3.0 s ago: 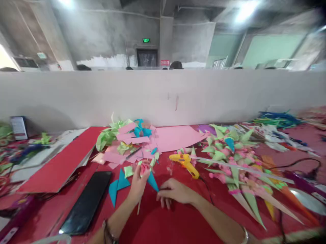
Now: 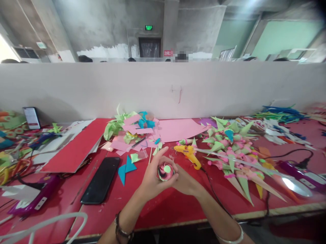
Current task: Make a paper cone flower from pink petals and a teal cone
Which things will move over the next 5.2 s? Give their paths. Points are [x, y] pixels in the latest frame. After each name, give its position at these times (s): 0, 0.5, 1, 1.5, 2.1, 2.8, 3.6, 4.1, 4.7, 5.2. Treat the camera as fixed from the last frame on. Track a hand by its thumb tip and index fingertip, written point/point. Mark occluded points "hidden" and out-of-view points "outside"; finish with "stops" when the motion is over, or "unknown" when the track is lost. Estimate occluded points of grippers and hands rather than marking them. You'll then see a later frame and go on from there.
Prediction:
teal paper cone flower: [166, 171] [167, 174] [166, 171] [167, 168] [158, 169] [168, 164] [224, 127] [247, 112] [240, 121] hidden
left hand: [176, 175]/[167, 147] [179, 179]/[174, 152] [177, 174]/[177, 159] [178, 178]/[173, 153] [155, 166]/[153, 148] [159, 168]/[157, 152] [164, 177]/[166, 165] [154, 180]/[147, 196] [158, 178]/[151, 194] [153, 178]/[149, 192]
right hand: [161, 178]/[154, 172] [163, 175]/[162, 179] [163, 176]/[161, 177] [167, 175]/[165, 178] [175, 181]/[176, 187] [195, 169]/[191, 169] unknown

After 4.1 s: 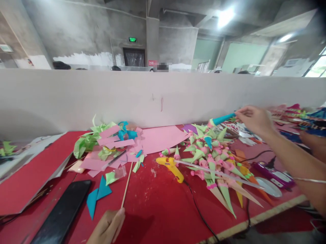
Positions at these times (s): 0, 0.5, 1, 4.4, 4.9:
teal paper cone flower: [220, 120] [216, 128] hidden hidden hidden
left hand: [127, 211]/[120, 233] [134, 205]/[125, 229] [128, 206]/[124, 225] [117, 210]/[126, 203] [117, 209]/[125, 204]
right hand: [234, 113]/[236, 115] [224, 130]/[226, 131] [217, 133]/[216, 134] unknown

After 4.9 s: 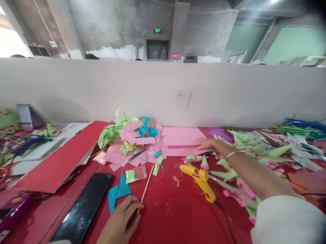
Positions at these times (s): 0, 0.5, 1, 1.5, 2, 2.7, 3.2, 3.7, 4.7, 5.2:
large pink paper sheet: [183, 134] [181, 128] [179, 93] outside outside outside outside outside outside [163, 238]
thin wooden stick: [146, 187] [146, 187] [146, 187] [146, 187] [146, 187] [146, 187] [146, 187] [142, 181] [136, 177] [136, 177]
small clear bag of green bits: [135, 175] [135, 175] [135, 175] [135, 175] [135, 175] [135, 175] [135, 175] [128, 175] [120, 178] [120, 178]
folded teal paper triangles: [118, 191] [118, 191] [118, 191] [118, 191] [118, 191] [118, 191] [118, 191] [115, 177] [111, 191] [111, 191]

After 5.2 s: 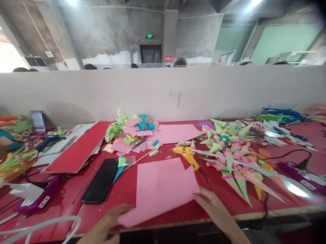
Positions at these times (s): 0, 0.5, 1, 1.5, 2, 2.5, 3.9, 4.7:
large pink paper sheet: [160, 190] [165, 186] [166, 187] [165, 188] [164, 187] [163, 187] [164, 184] [164, 188]
left hand: [123, 234]/[138, 217] [143, 204]/[142, 201] [141, 200]/[145, 194] [139, 201]/[146, 195] [169, 200]/[170, 186] [169, 202]/[169, 186] [166, 204]/[167, 185] [143, 211]/[146, 188]
right hand: [192, 194]/[187, 190] [194, 187]/[195, 195] [191, 184]/[195, 192] [191, 182]/[193, 187] [191, 181]/[193, 184] stops

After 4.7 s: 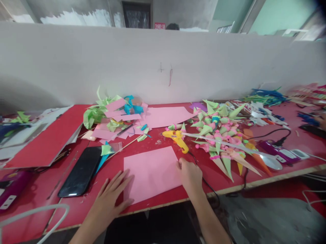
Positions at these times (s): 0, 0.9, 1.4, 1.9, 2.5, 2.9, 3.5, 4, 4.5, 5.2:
left hand: [130, 197]/[133, 176] [164, 183]/[169, 168] [166, 186]/[169, 168] [145, 196]/[148, 173] [132, 202]/[135, 175] stops
right hand: [179, 163]/[180, 166] [179, 161]/[180, 164] [179, 162]/[180, 164] [179, 162]/[181, 164] [179, 163]/[180, 162] [139, 217]/[131, 207] [174, 199]/[164, 193] [197, 193]/[188, 184] [148, 215]/[143, 188] [176, 169]/[172, 165]

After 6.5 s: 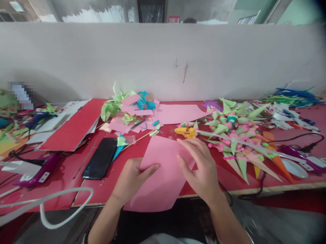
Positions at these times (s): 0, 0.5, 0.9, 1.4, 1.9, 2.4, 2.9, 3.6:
large pink paper sheet: [162, 173] [164, 185] [166, 180] [161, 171] [162, 163] stops
left hand: [157, 165]/[147, 175] [161, 169]/[147, 180] [150, 160]/[148, 162] [152, 151]/[150, 155] [157, 145]/[155, 145] [156, 145]/[155, 144] [157, 145]/[157, 146] [159, 145]/[162, 143]
right hand: [180, 155]/[178, 141] [174, 149]/[172, 153] [190, 146]/[189, 153] [183, 158]/[180, 146] [167, 178]/[162, 164] [175, 196]/[169, 175] [176, 195]/[169, 178] [178, 197]/[173, 178]

